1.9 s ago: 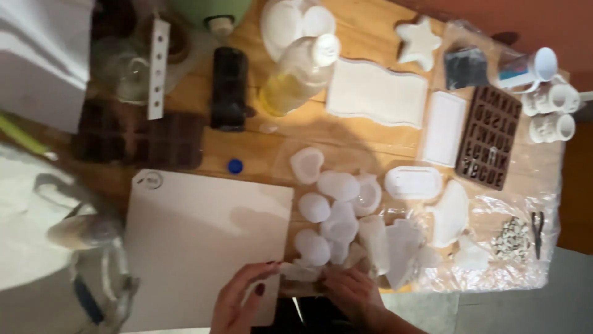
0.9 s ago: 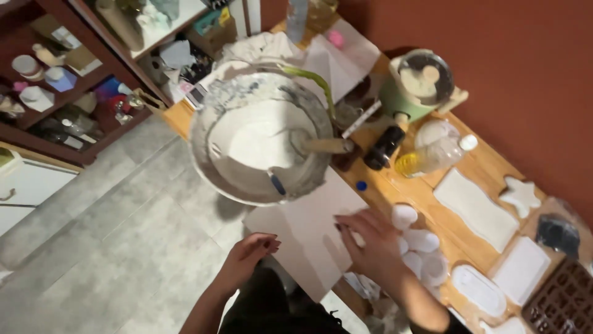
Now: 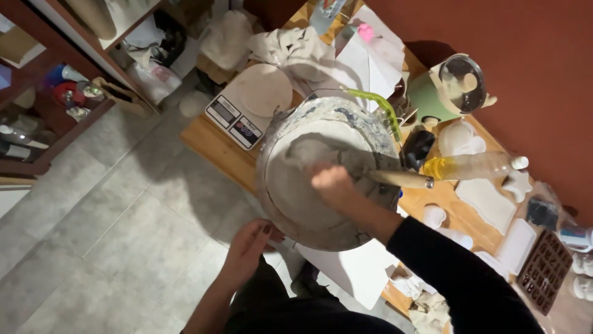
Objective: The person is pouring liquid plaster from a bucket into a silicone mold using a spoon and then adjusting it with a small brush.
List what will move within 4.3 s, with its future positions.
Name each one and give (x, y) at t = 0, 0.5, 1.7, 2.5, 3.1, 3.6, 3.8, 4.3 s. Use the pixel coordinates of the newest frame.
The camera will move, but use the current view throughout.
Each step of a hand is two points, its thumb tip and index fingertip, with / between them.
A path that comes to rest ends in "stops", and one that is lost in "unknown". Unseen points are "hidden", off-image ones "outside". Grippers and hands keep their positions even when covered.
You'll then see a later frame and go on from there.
plaster-coated spoon with dark handle: (304, 165) (307, 159) (315, 172) (330, 165) (335, 175) (342, 190) (342, 190) (343, 160)
trowel with wooden handle: (375, 175) (375, 175) (375, 175) (375, 175) (375, 175) (341, 142) (327, 129) (293, 95)
left hand: (265, 231)/(275, 229) (270, 228)/(276, 234) (267, 220)/(271, 227) (266, 216)/(272, 223) (319, 171)/(326, 160) (398, 177)/(424, 159) (408, 154)/(410, 158) (303, 31)/(303, 9)
right hand: (319, 181)/(316, 175) (321, 175)/(317, 166) (335, 181)/(333, 176) (349, 175)/(347, 169) (356, 186)/(353, 179) (364, 202)/(362, 197) (366, 202)/(364, 197) (367, 172)/(364, 163)

